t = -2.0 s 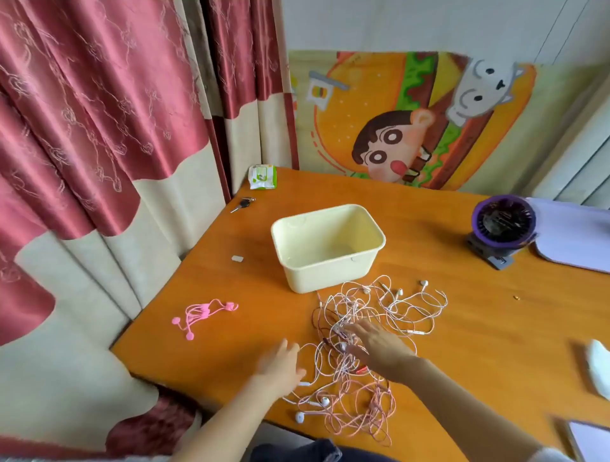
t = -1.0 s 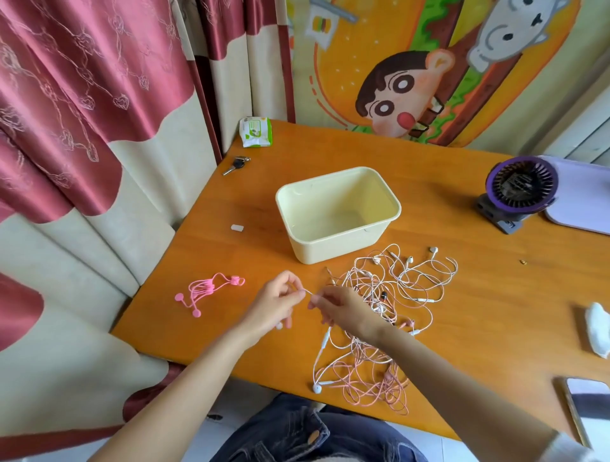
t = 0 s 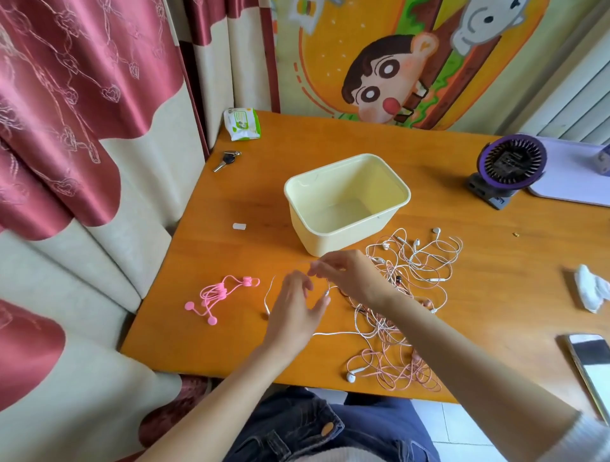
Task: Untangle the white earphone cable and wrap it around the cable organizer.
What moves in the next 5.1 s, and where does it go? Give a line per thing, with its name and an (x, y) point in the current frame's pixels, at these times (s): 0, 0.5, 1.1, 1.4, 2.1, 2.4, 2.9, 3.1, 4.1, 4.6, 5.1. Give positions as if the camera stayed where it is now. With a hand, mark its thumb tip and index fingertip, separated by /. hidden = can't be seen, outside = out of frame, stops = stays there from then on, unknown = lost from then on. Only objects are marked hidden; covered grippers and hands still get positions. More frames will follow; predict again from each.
white earphone cable: (319, 319) (322, 301) (335, 302) (326, 275) (302, 265) (319, 268) (283, 238) (293, 209) (290, 240) (285, 219) (318, 249)
left hand: (327, 293)/(312, 287) (323, 278)/(331, 293) (331, 274)/(331, 269) (321, 280)/(328, 300) (286, 273)/(289, 258) (319, 265)/(332, 277) (259, 229)/(280, 243) (268, 235)/(284, 241) (277, 228)/(282, 248) (268, 238)/(282, 236) (313, 240)/(320, 260)
right hand: (311, 262)/(309, 275) (339, 262)/(338, 264) (331, 286)/(335, 299) (370, 237)/(364, 244) (341, 270)/(351, 284) (323, 260)/(331, 279) (371, 260)/(372, 275) (378, 205)/(376, 219) (364, 261)/(371, 275) (360, 231)/(358, 244) (341, 249)/(339, 265)

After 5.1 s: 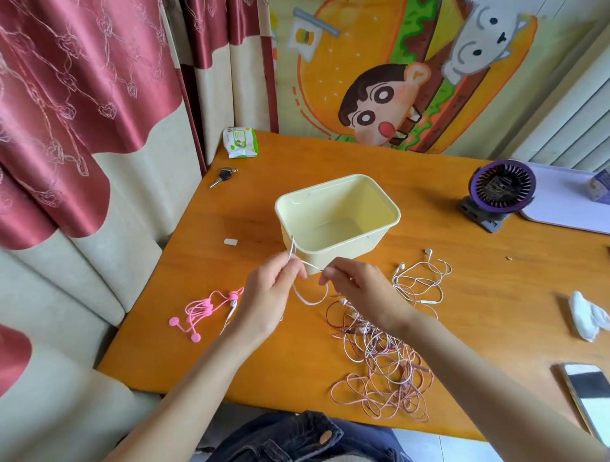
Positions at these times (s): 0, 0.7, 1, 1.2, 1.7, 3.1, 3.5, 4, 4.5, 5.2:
white earphone cable: (300, 267) (280, 261) (296, 278) (322, 305) (326, 303) (347, 341) (346, 323) (325, 300) (324, 294) (334, 315)
left hand: (295, 258)/(302, 278) (275, 267)/(285, 257) (287, 266)/(302, 267) (315, 290)/(326, 308) (312, 304)/(314, 328) (280, 347)/(274, 317) (342, 287)/(356, 293) (311, 262)/(329, 269) (303, 253)/(321, 251) (330, 278)/(354, 272)
right hand: (325, 268)/(322, 284) (367, 227)/(363, 240) (382, 284)/(385, 294) (360, 275)/(351, 252) (359, 287)/(355, 292) (358, 289)/(360, 302) (345, 283)/(344, 295) (364, 272)/(360, 286) (354, 300)/(343, 308) (357, 287)/(349, 301)

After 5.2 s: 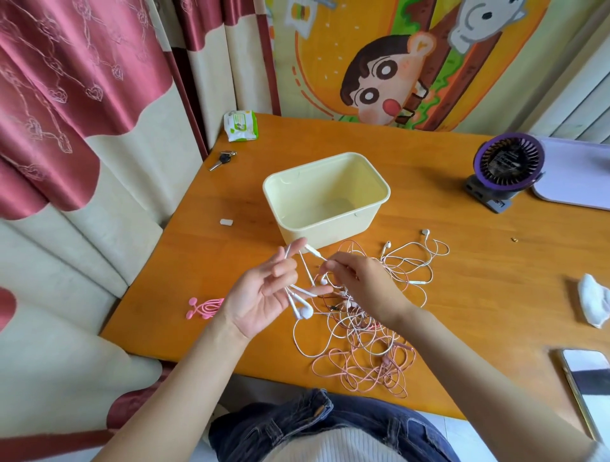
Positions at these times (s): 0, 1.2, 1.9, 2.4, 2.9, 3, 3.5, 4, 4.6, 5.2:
white earphone cable: (300, 286) (302, 289) (304, 292) (296, 294) (294, 280) (300, 292) (295, 293) (277, 278) (307, 327) (292, 353)
left hand: (293, 249)/(318, 243) (303, 265)/(317, 261) (303, 284)/(313, 299) (294, 264)/(318, 255) (290, 269)/(305, 270) (295, 285)/(307, 294) (288, 264)/(314, 264) (268, 250)/(285, 234) (309, 305)/(319, 328) (285, 316)/(286, 337)
right hand: (327, 260)/(320, 274) (326, 264)/(322, 274) (312, 289)/(305, 300) (317, 279)/(317, 304) (310, 302)/(300, 310) (312, 296)/(305, 305) (325, 269)/(325, 281) (311, 300)/(303, 311) (317, 301)/(320, 303) (289, 320)/(287, 324)

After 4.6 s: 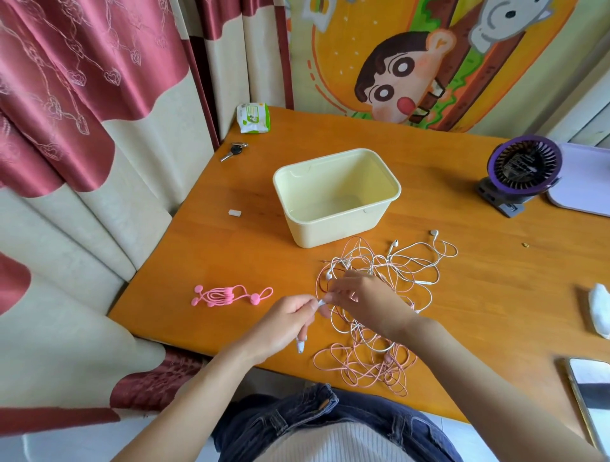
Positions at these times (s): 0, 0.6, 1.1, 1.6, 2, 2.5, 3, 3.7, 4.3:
white earphone cable: (311, 319) (295, 343) (211, 268) (239, 282) (230, 277) (230, 280) (235, 282) (227, 260) (234, 246)
pink cable organizer tie: (255, 297) (255, 297) (255, 296) (255, 294) (244, 275) (243, 273) (245, 280) (281, 268) (247, 263)
bunch of pink cable ties: (216, 296) (216, 296) (216, 296) (216, 296) (216, 296) (198, 296) (196, 294) (243, 286) (244, 299)
left hand: (314, 297)/(323, 321) (290, 307)/(290, 328) (216, 267)/(219, 279) (253, 291)/(246, 284) (245, 275)/(248, 282) (237, 275)/(246, 285) (248, 282)/(257, 285) (240, 266)/(241, 257) (225, 229)/(241, 223)
right hand: (323, 294)/(325, 296) (293, 311)/(291, 316) (258, 298)/(257, 279) (251, 294)/(252, 287) (238, 284)/(249, 277) (240, 281)/(248, 273) (246, 291)/(247, 286) (275, 279)/(280, 274) (249, 269)/(239, 271)

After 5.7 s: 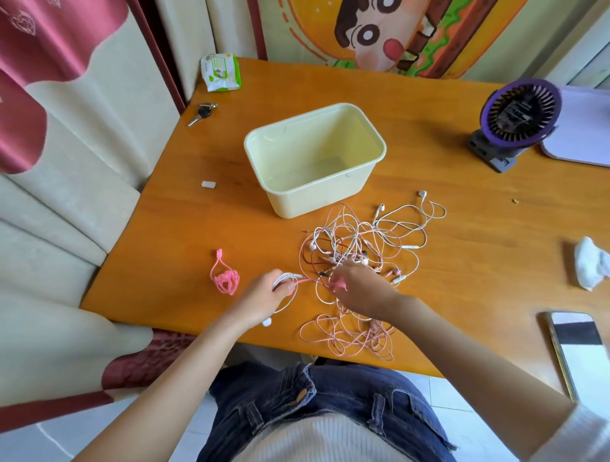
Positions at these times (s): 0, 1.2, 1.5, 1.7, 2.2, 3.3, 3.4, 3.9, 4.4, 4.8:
white earphone cable: (284, 291) (303, 302) (304, 277) (307, 277) (309, 286) (311, 290) (317, 287) (309, 285) (307, 289) (299, 283)
pink cable organizer tie: (322, 282) (313, 267) (322, 253) (321, 254) (320, 264) (330, 229) (314, 246) (309, 262) (306, 272) (301, 275)
left hand: (295, 280)/(287, 292) (315, 266)/(316, 281) (298, 263)/(303, 257) (311, 282)/(308, 278) (300, 284)/(303, 306) (289, 287)/(298, 302) (288, 287)/(304, 295) (296, 275)/(294, 265) (303, 279)/(307, 279) (287, 275)/(293, 291)
right hand: (337, 282)/(329, 283) (308, 277)/(320, 282) (315, 259)/(326, 275) (313, 259)/(324, 276) (312, 266)/(323, 287) (321, 237)/(322, 243) (307, 252)/(309, 258) (303, 262)/(308, 269) (301, 267)/(301, 271) (304, 266)/(303, 274)

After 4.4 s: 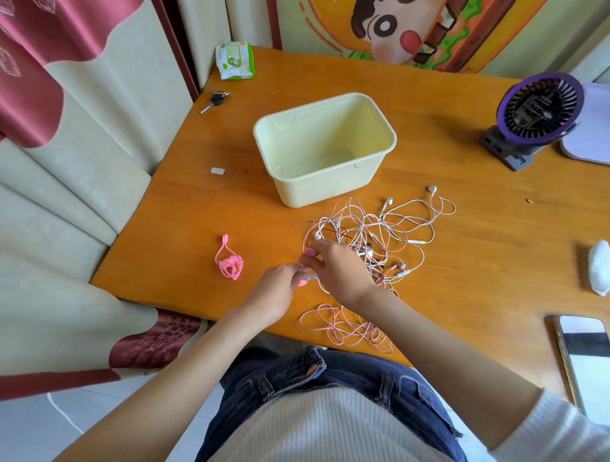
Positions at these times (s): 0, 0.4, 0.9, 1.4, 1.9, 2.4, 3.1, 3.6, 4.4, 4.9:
white earphone cable: (309, 276) (300, 270) (318, 239) (340, 304) (283, 284) (306, 256) (311, 252) (316, 255) (302, 262) (317, 249)
pink cable organizer tie: (308, 259) (303, 262) (311, 257) (325, 305) (306, 271) (311, 255) (314, 253) (317, 264) (304, 264) (307, 261)
left hand: (304, 266)/(309, 267) (289, 261)/(295, 278) (298, 239)/(309, 259) (329, 301)/(320, 323) (310, 258)/(307, 275) (311, 250)/(314, 259) (313, 253)/(314, 266) (321, 251)/(322, 266) (304, 254)/(305, 240) (314, 248)/(316, 246)
right hand: (303, 253)/(303, 258) (306, 253)/(305, 260) (318, 270)/(316, 272) (324, 288)/(316, 284) (311, 252)/(303, 252) (318, 253)/(308, 245) (324, 260)/(314, 245) (325, 250)/(330, 229) (313, 251)/(311, 250) (317, 246)/(314, 245)

